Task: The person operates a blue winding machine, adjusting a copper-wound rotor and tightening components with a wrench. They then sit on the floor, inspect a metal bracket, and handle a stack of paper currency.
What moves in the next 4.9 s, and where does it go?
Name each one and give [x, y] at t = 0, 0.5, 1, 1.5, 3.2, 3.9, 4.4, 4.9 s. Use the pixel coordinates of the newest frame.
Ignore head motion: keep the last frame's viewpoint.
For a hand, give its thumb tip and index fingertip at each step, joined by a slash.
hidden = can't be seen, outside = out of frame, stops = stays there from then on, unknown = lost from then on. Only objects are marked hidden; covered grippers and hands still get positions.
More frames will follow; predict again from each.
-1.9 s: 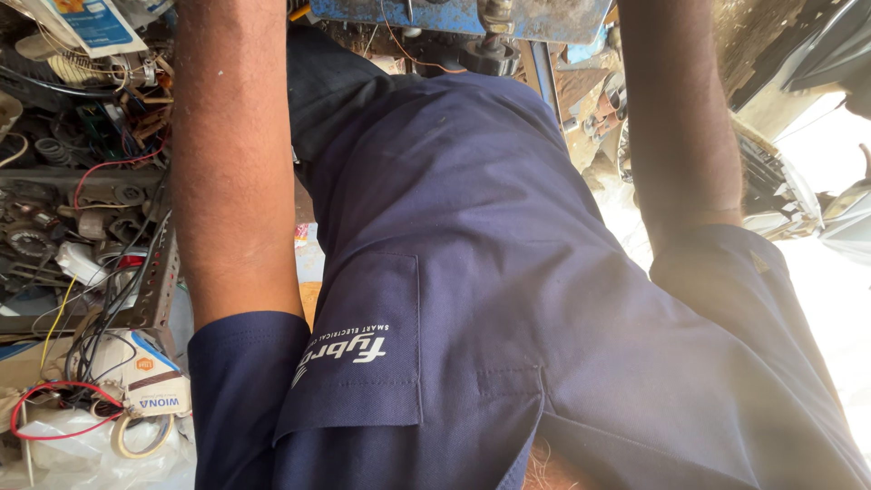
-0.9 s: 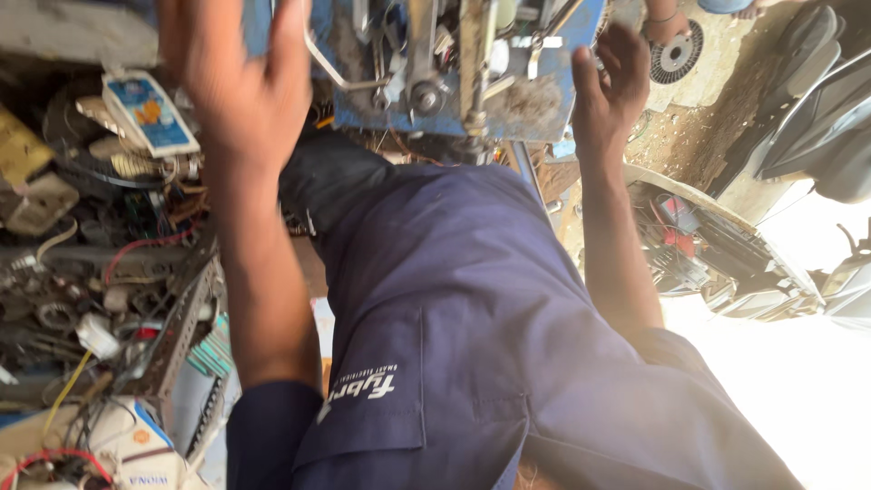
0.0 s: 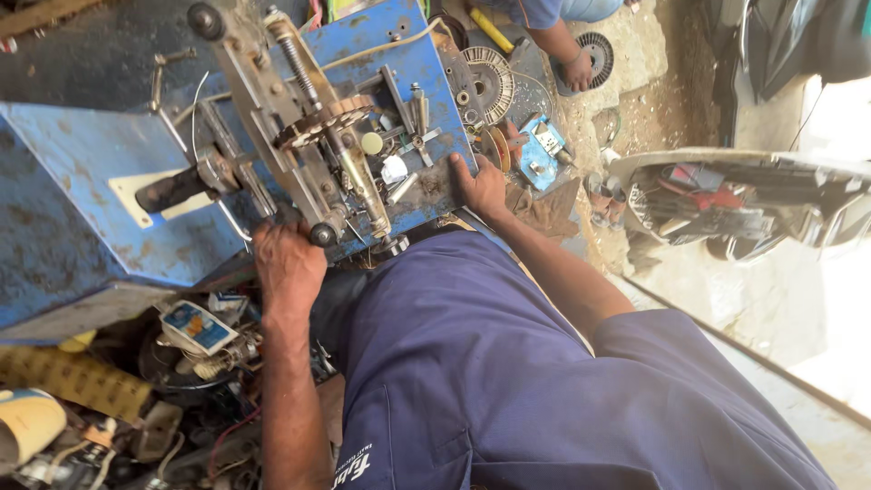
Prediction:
thin copper wire: hidden hidden [362, 225] [370, 203] hidden hidden hidden hidden
left hand: [310, 223]/[307, 230] [302, 256]/[306, 253] [367, 230]/[359, 223] [362, 221]/[352, 213] [348, 193]/[329, 174] [346, 192]/[336, 185] [345, 202]/[337, 199] [340, 209]/[329, 205]
right hand: [454, 157]/[464, 160] [453, 153]/[469, 149] [375, 242]/[369, 220] [383, 201]/[386, 196] unknown

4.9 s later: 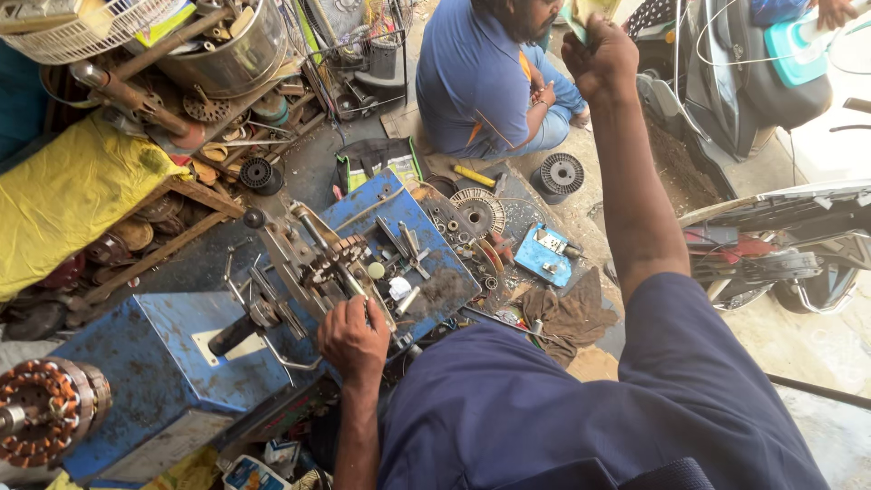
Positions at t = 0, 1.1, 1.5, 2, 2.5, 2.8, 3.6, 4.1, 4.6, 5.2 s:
folded banknotes: [582, 15] outside outside outside outside outside [619, 1] [624, 13] [621, 8] [615, 5]
left hand: [370, 300]/[361, 300] [375, 293]/[371, 299] [375, 288]/[371, 294] stops
right hand: [599, 15]/[590, 18] outside outside outside outside outside outside/[627, 3] outside outside outside

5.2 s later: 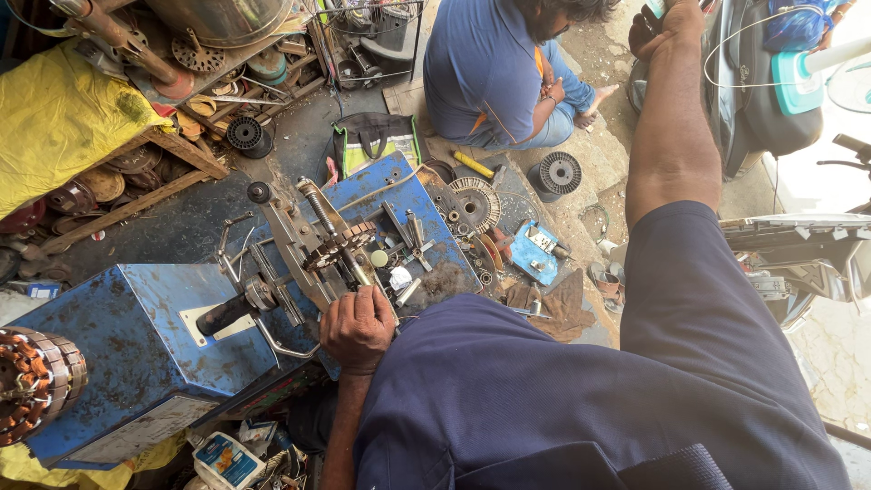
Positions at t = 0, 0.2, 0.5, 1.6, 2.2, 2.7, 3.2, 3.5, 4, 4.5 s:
folded banknotes: [656, 7] [654, 5] [649, 8] [641, 3] [640, 1] outside outside outside outside hidden
left hand: [373, 287]/[366, 288] [372, 287]/[367, 289] [372, 289]/[367, 291] [372, 290]/[367, 291] [373, 289]/[367, 290] [375, 290]/[368, 291] [376, 291]/[370, 295] [384, 294]/[381, 300] stops

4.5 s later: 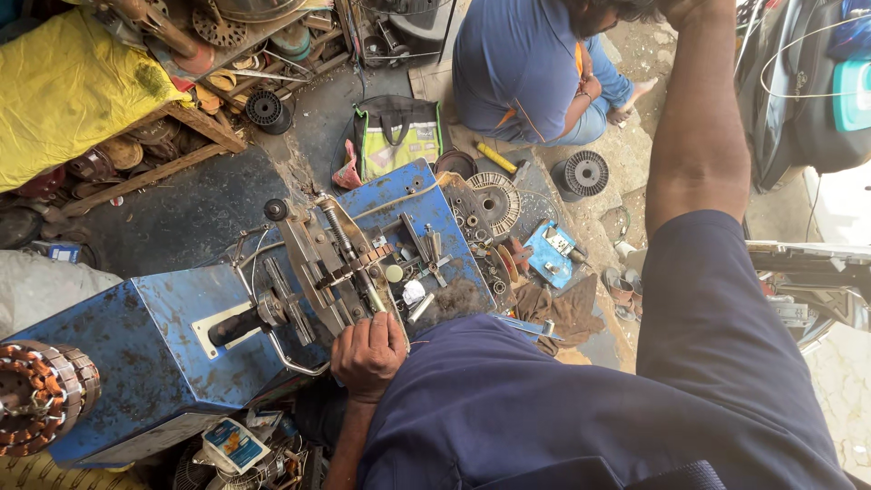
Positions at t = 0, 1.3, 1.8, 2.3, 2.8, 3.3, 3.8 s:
thin copper wire: hidden hidden hidden [343, 358] [348, 359] [335, 320] [328, 314]
left hand: [386, 314]/[382, 318] [311, 339]/[312, 323] [328, 374]/[323, 369] [339, 368]/[329, 365] [339, 373]/[327, 374] [289, 340]/[292, 344] [331, 317]/[326, 318]
right hand: outside [423, 304]/[418, 272] [384, 334]/[378, 321] [357, 356]/[353, 342] [366, 348]/[364, 344] [380, 308]/[386, 296] [349, 323]/[330, 306]

